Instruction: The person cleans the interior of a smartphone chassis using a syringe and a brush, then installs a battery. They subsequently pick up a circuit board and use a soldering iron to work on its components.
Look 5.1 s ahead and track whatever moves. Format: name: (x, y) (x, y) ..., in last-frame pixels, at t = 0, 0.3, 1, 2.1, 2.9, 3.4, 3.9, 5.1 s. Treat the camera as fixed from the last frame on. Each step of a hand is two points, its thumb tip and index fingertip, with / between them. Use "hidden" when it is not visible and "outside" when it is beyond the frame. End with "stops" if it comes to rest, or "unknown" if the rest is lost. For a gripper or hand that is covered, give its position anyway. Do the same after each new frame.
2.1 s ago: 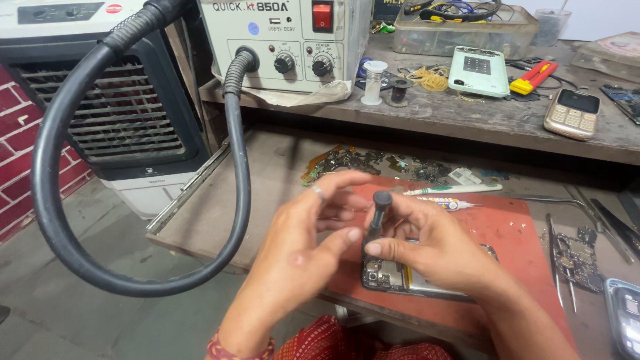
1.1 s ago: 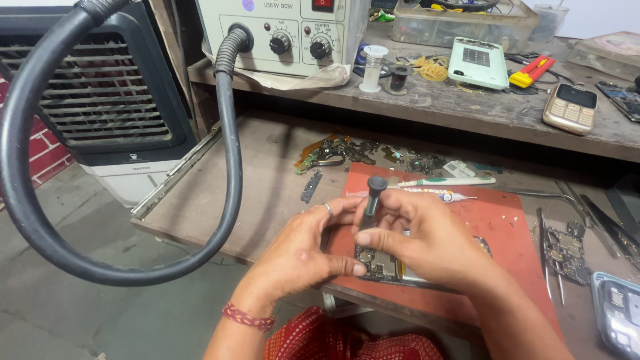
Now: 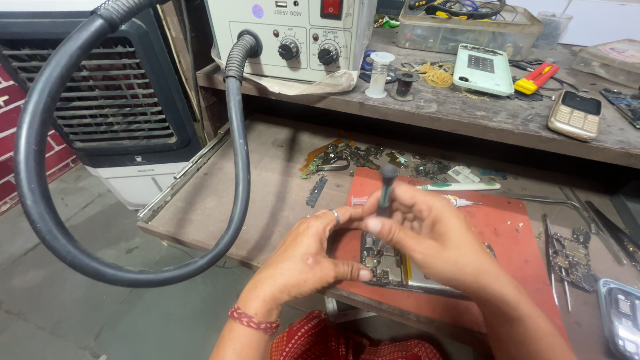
black and teal precision screwdriver: (383, 208) (412, 184) (416, 183) (537, 181) (546, 184) (544, 190) (519, 183) (512, 179)
opened black smartphone with white battery: (420, 272) (434, 269) (430, 265) (433, 271) (447, 263) (448, 257) (433, 250) (433, 250)
syringe with blue label: (440, 201) (440, 201) (440, 201) (440, 201) (440, 201) (440, 201) (440, 201) (425, 173)
left hand: (370, 284)/(375, 204) (371, 275)/(373, 221) (362, 261)/(368, 228) (469, 229)/(478, 230) (458, 298)/(482, 235) (446, 288)/(481, 239) (414, 168)/(424, 153) (390, 178)/(396, 170)
right hand: (370, 226)/(364, 214) (397, 202)/(391, 193) (399, 200)/(400, 194) (517, 191)/(516, 183) (528, 197)/(520, 188) (524, 202)/(517, 193) (505, 195)/(524, 195) (502, 193)/(517, 189)

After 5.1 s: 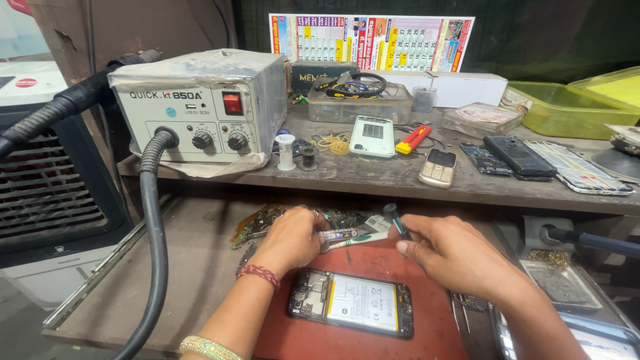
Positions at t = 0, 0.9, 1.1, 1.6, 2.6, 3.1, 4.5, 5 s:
black and teal precision screwdriver: (403, 231) (383, 240) (379, 243) (385, 265) hidden hidden hidden hidden
opened black smartphone with white battery: (350, 303) (350, 303) (350, 303) (354, 307) (348, 306) (339, 290) (272, 277) (276, 287)
syringe with blue label: (335, 236) (344, 252) (337, 254) (337, 254) (337, 254) hidden (327, 259) (332, 264)
left hand: (318, 240)/(324, 231) (337, 244)/(338, 242) (312, 248)/(320, 236) (316, 277)/(334, 273) (299, 273)/(307, 262) (289, 244)/(287, 246) (263, 220)/(271, 220) (302, 256)/(286, 234)
right hand: (396, 244)/(410, 238) (384, 258)/(384, 233) (381, 260)/(380, 235) (391, 277)/(390, 259) (354, 341)/(344, 271) (339, 313)/(330, 252) (326, 274)/(312, 262) (319, 280)/(315, 263)

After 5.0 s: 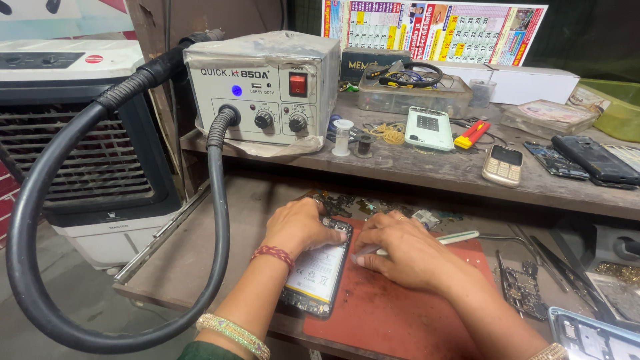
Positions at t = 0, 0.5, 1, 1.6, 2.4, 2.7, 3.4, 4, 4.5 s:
opened black smartphone with white battery: (317, 268) (317, 274) (316, 275) (312, 281) (303, 266) stops
syringe with blue label: (374, 251) (373, 254) (380, 257) (399, 237) stops
left hand: (344, 241)/(327, 217) (348, 260)/(318, 230) (343, 255)/(325, 216) (350, 285)/(357, 267) (371, 291)/(378, 276) (404, 273)/(408, 258) (444, 250)/(448, 243) (444, 255)/(452, 250) (436, 256)/(445, 252)
right hand: (362, 265)/(357, 248) (369, 271)/(358, 253) (373, 273)/(364, 254) (401, 308)/(389, 295) (395, 327)/(397, 320) (466, 256)/(464, 247) (481, 283)/(458, 252) (472, 266)/(460, 251) (473, 256)/(463, 248)

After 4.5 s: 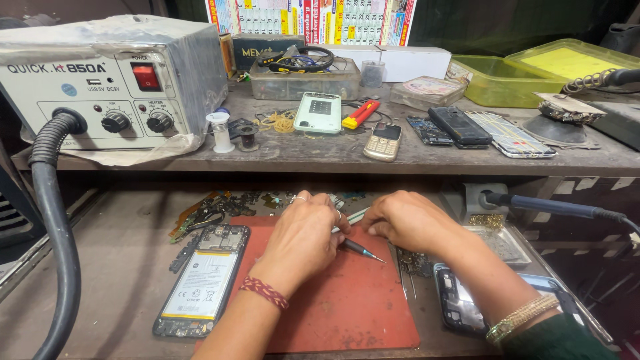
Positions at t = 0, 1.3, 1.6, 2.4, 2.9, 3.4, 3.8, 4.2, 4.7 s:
black smartphone chassis with silver plate: (502, 304) (520, 306) (514, 307) (466, 251) (437, 243) (431, 242) (406, 236) (401, 217) (391, 214)
left hand: (338, 239)/(346, 233) (447, 304)/(444, 256) (462, 335)/(463, 265) (419, 276)/(415, 217) (384, 260)/(401, 202) (386, 268)/(389, 203) (366, 260)/(371, 202) (374, 238)/(366, 171) (368, 217)/(355, 158)
right hand: (374, 232)/(367, 225) (472, 249)/(454, 240) (471, 243)/(459, 229) (442, 225)/(425, 220) (434, 215)/(419, 202) (424, 215)/(410, 209) (420, 277)/(392, 209) (419, 263)/(389, 185) (398, 261)/(384, 183)

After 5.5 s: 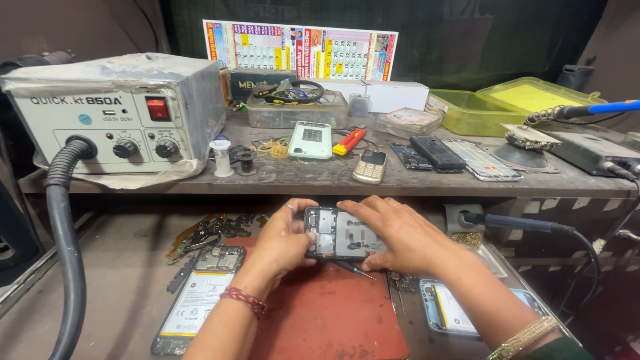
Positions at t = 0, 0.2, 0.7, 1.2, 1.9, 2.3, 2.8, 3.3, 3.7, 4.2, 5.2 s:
black smartphone chassis with silver plate: (350, 235) (351, 233) (349, 228) (345, 224) (319, 299) (320, 310) stops
left hand: (315, 234)/(318, 208) (313, 232)/(318, 205) (306, 226)/(314, 211) (304, 227)/(312, 206) (270, 273)/(282, 263) (266, 292)/(276, 280) (278, 339)/(284, 286) (269, 298)/(278, 268) (261, 267)/(271, 254) (256, 272)/(275, 268) (251, 292)/(269, 286)
right hand: (369, 272)/(338, 200) (365, 263)/(340, 197) (379, 227)/(364, 207) (378, 223)/(368, 202) (339, 272)/(328, 260) (339, 283)/(328, 273) (338, 278)/(326, 272) (339, 271)/(340, 270) (330, 265)/(328, 258) (327, 279)/(315, 269) (322, 278)/(316, 271)

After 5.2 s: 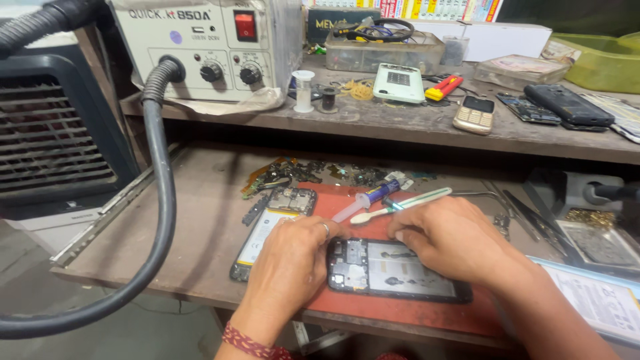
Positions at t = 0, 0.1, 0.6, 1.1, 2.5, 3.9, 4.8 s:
white and green toothbrush: (402, 205) (402, 205) (402, 205) (402, 205) (393, 199) (413, 210) (412, 245)
left hand: (323, 239)/(342, 235) (328, 239)/(344, 234) (332, 243)/(341, 237) (339, 246)/(338, 240) (334, 243)/(338, 239) (349, 251)/(338, 218) (341, 250)/(339, 239)
right hand: (400, 236)/(392, 229) (400, 237)/(392, 229) (393, 253)/(390, 236) (394, 244)/(392, 233) (378, 208)/(376, 197) (379, 231)/(368, 213) (389, 258)/(384, 251)

